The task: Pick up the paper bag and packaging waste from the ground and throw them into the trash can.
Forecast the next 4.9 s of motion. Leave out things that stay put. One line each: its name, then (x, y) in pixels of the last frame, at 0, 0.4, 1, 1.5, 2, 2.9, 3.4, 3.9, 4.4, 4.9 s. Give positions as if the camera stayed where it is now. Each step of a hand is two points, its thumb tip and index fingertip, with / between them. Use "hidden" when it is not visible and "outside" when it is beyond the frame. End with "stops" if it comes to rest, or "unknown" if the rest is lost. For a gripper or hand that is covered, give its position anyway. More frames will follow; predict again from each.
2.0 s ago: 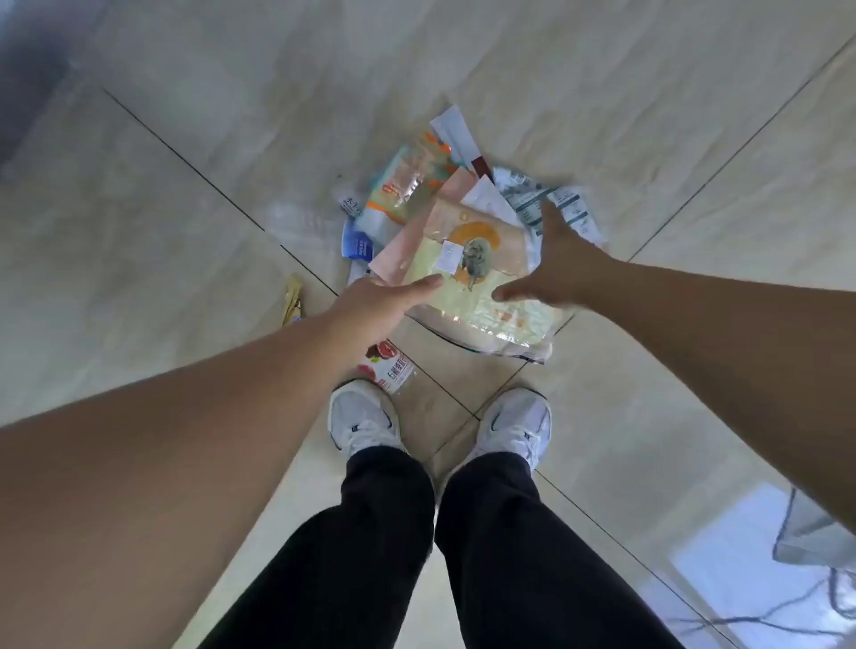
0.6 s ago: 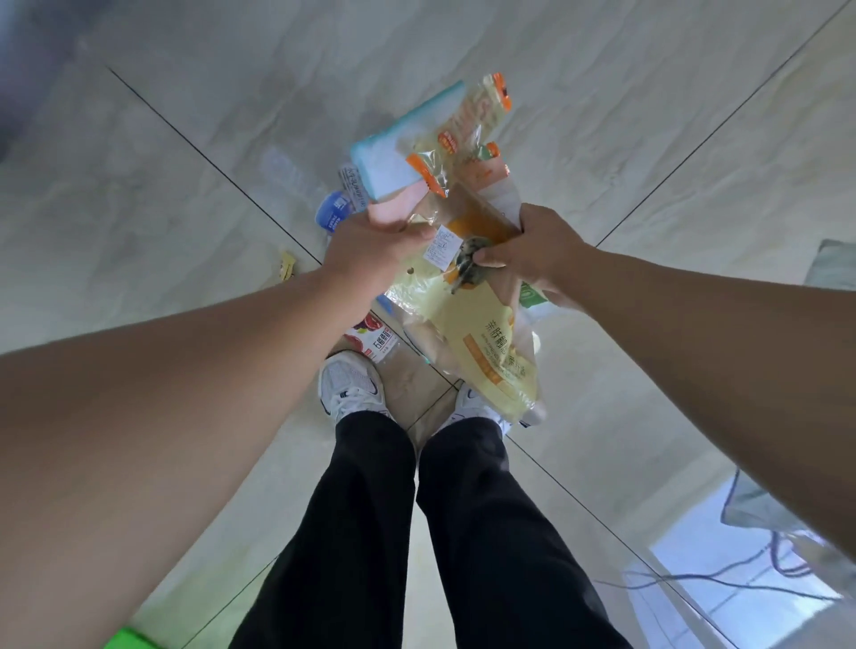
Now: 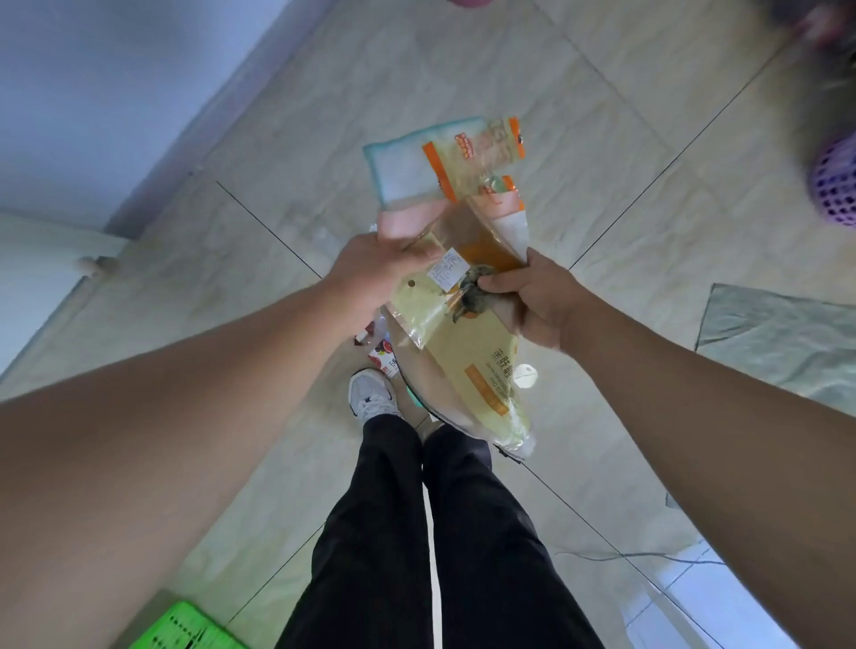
bundle of paper and plastic packaging bags: (452, 294) (443, 284) (417, 78) hidden hidden hidden hidden outside outside outside
orange snack wrapper: (475, 151) (486, 108) hidden hidden (414, 185) stops
left hand: (448, 255)/(428, 250) (426, 261)/(406, 246) unknown
right hand: (477, 293)/(483, 266) (481, 279)/(476, 233) unknown

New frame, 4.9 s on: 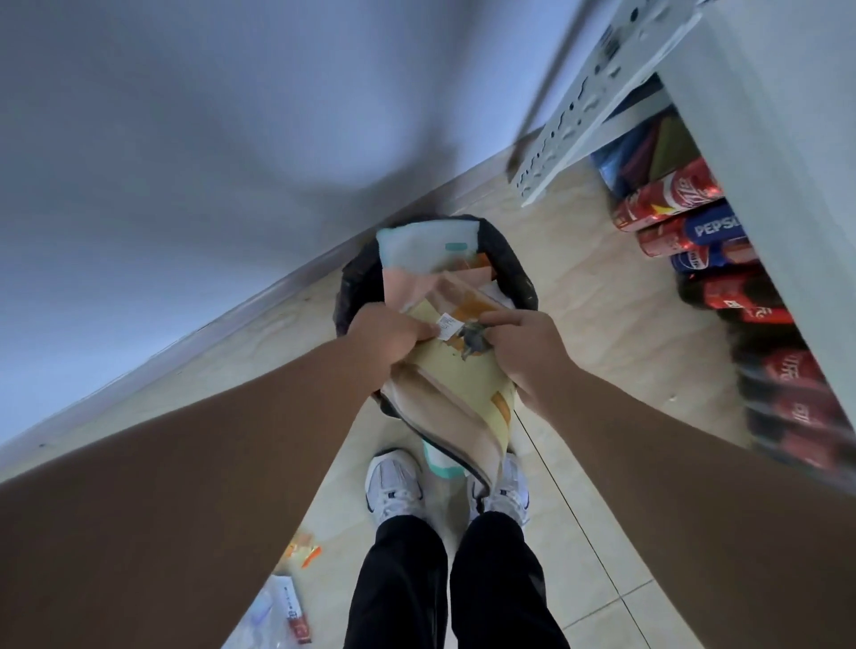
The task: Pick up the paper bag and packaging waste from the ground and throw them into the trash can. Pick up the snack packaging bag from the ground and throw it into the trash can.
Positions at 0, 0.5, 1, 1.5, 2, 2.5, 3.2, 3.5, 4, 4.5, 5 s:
bundle of paper and plastic packaging bags: (448, 345) (437, 351) (433, 353) (412, 325) (412, 325) hidden hidden hidden hidden hidden hidden
orange snack wrapper: (302, 550) (302, 550) (302, 550) (302, 550) (302, 550) (302, 550) (302, 550) (302, 550) (302, 550) (265, 546) (249, 557)
brown and white sachet: (292, 609) (292, 609) (292, 609) (292, 609) (292, 609) (292, 609) (292, 609) (292, 609) (292, 609) (311, 592) (308, 566)
clear snack bag with white label: (247, 603) (247, 603) (247, 603) (247, 603) (247, 603) (247, 603) (247, 603) (247, 603) (247, 603) (227, 590) (230, 584)
left hand: (445, 325)/(414, 328) (439, 318)/(407, 323) (434, 323)/(410, 329) (309, 508)/(258, 443) outside outside outside outside (240, 640)/(256, 647) (245, 625)/outside (249, 615)/(254, 621)
right hand: (489, 335)/(475, 322) (454, 323)/(457, 313) (445, 314)/(443, 317) (364, 467)/(390, 378) outside outside outside outside (279, 593)/(309, 538) (287, 568)/(296, 550) (279, 565)/(242, 538)

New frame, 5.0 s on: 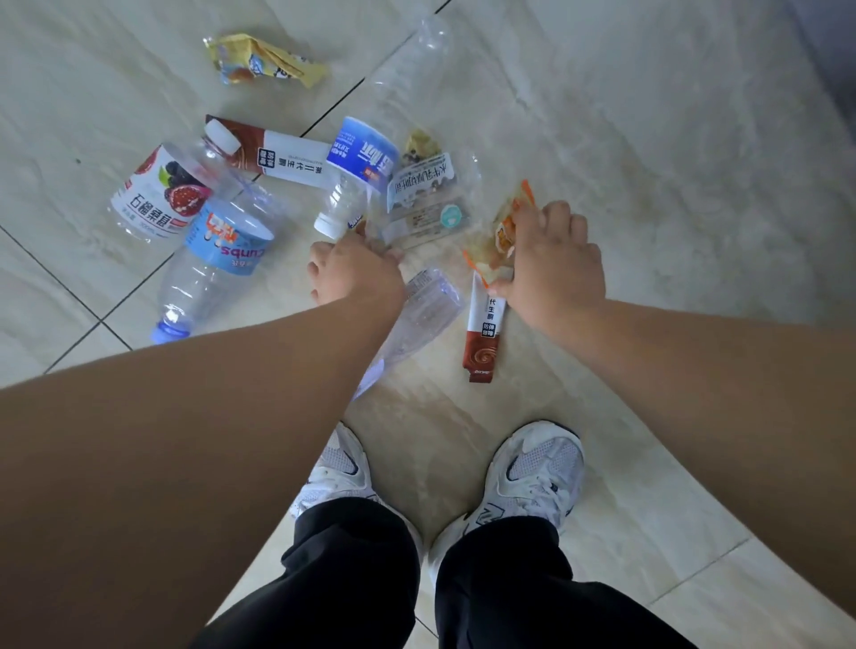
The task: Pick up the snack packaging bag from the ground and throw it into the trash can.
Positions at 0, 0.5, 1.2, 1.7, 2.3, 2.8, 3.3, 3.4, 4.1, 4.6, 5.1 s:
orange snack wrapper: (502, 234) (498, 248) (503, 256) (516, 184) outside (260, 48) outside hidden hidden hidden outside
brown and white sachet: (484, 328) (484, 328) (486, 348) (492, 307) (342, 145) (368, 162) (518, 321) (749, 520) hidden hidden outside
brown and white sachet: (272, 153) (272, 153) (272, 153) (272, 153) hidden hidden (99, 377) (11, 504) hidden hidden outside
clear snack bag with white label: (425, 201) (436, 183) (451, 183) (348, 187) (324, 200) (320, 196) (292, 225) (338, 262) hidden hidden outside
yellow snack wrapper: (263, 60) (263, 60) (263, 60) (263, 60) (263, 60) (244, 66) (187, 81) (150, 8) hidden hidden outside
left hand: (391, 246)/(370, 250) (401, 222)/(360, 225) (419, 201)/(396, 201) (288, 172)/(259, 175) (280, 156)/(277, 126) (273, 163)/(266, 148) (166, 257)/(118, 216) (102, 330)/(68, 258) unknown
right hand: (490, 286)/(526, 215) (512, 230)/(565, 254) (492, 276)/(504, 280) (507, 225)/(499, 232) (302, 44)/(310, 49) (292, 78)/(295, 82) (431, 69)/(477, 41) (598, 30)/(666, 15) unknown

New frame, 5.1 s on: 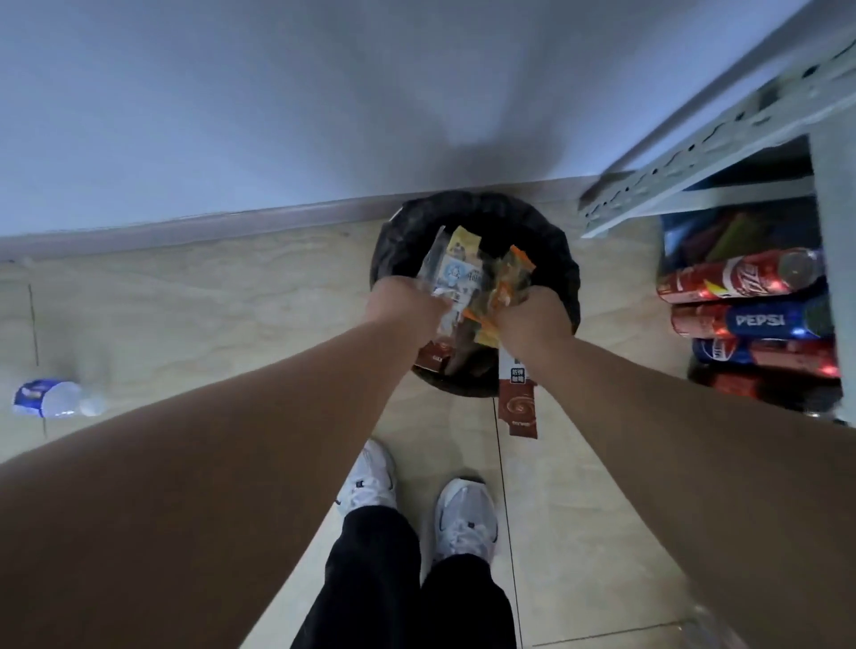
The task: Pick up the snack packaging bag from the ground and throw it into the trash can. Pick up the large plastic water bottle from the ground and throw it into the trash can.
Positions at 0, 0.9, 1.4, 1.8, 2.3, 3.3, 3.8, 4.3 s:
orange snack wrapper: (503, 288) (536, 294) (531, 316) stops
brown and white sachet: (516, 391) (512, 358) (452, 438) hidden hidden hidden hidden hidden
brown and white sachet: (437, 345) (484, 325) (484, 325) hidden hidden hidden hidden hidden
clear snack bag with white label: (452, 278) (499, 273) (499, 273) hidden hidden hidden hidden hidden
yellow snack wrapper: (463, 249) (480, 268) stops
clear purple-tinted bottle with white cap: (192, 566) (192, 566) (192, 566) (192, 566) (192, 566) (151, 585) outside outside
left hand: (438, 288)/(431, 288) (443, 310)/(399, 308) outside outside outside outside outside outside
right hand: (491, 306)/(501, 311) (526, 310)/(535, 294) (263, 557)/(330, 464) outside outside outside/(180, 623) outside outside

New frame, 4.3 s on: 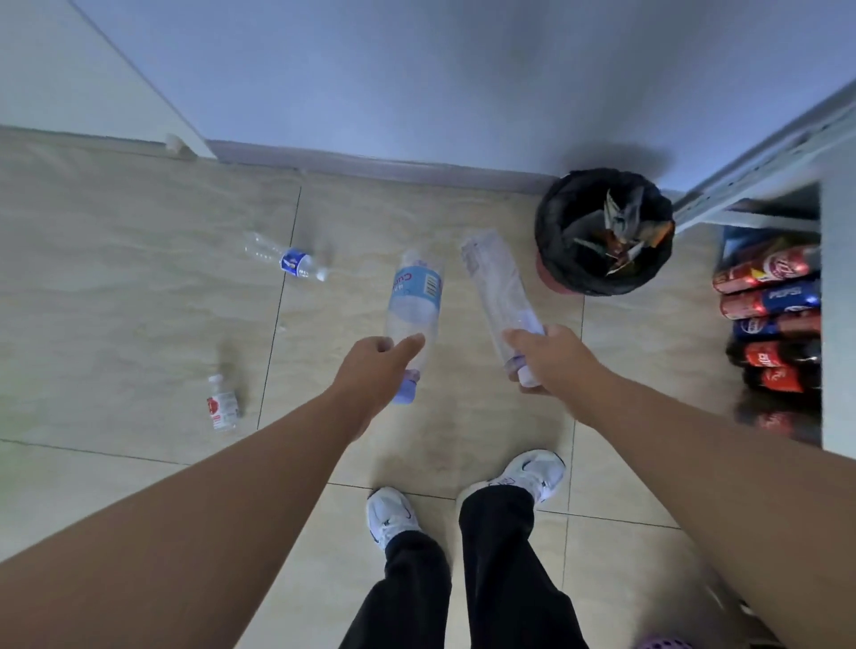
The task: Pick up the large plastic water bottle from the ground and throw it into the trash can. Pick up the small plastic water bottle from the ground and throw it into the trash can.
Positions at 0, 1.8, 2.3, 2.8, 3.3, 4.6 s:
water bottle with light blue label and blue cap: (413, 318) (588, 219) (597, 218) (598, 226) stops
clear purple-tinted bottle with white cap: (503, 305) (618, 224) (617, 229) hidden hidden hidden
left hand: (420, 336)/(404, 359) (584, 239)/(576, 229) (604, 238)/(588, 236) (565, 207)/(527, 205) (407, 271)/(364, 280) (214, 395)/(196, 407)
right hand: (504, 336)/(511, 342) (617, 221)/(651, 231) (609, 228)/(635, 243) (605, 182)/(634, 183) (461, 229)/(472, 204) (254, 296)/(273, 270)

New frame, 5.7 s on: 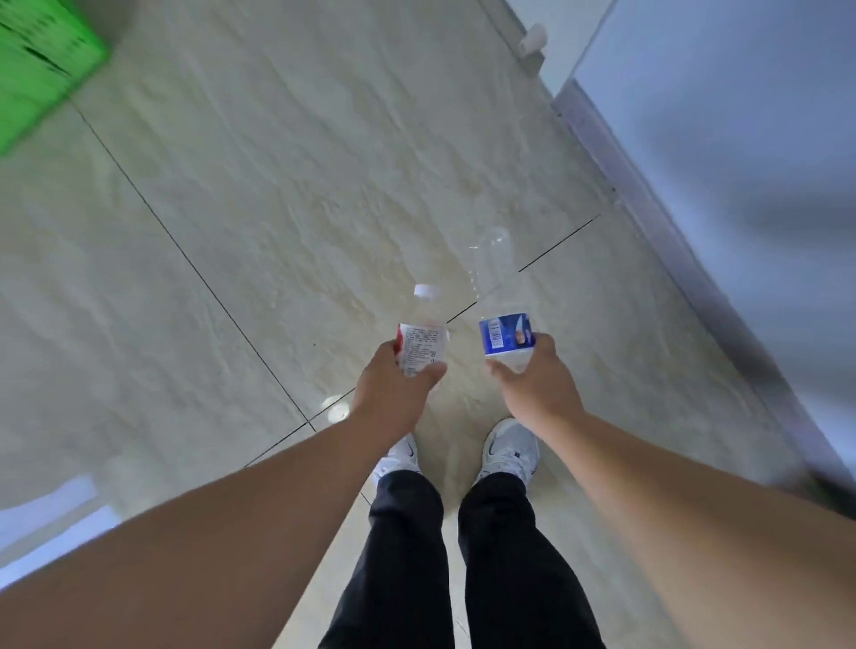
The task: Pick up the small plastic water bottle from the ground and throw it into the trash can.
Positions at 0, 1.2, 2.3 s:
small bottle with red and white fruit label: (421, 341) outside outside
clear bottle with dark blue label: (502, 308) outside outside
left hand: (442, 361)/(413, 347) outside outside
right hand: (492, 358)/(518, 345) outside outside

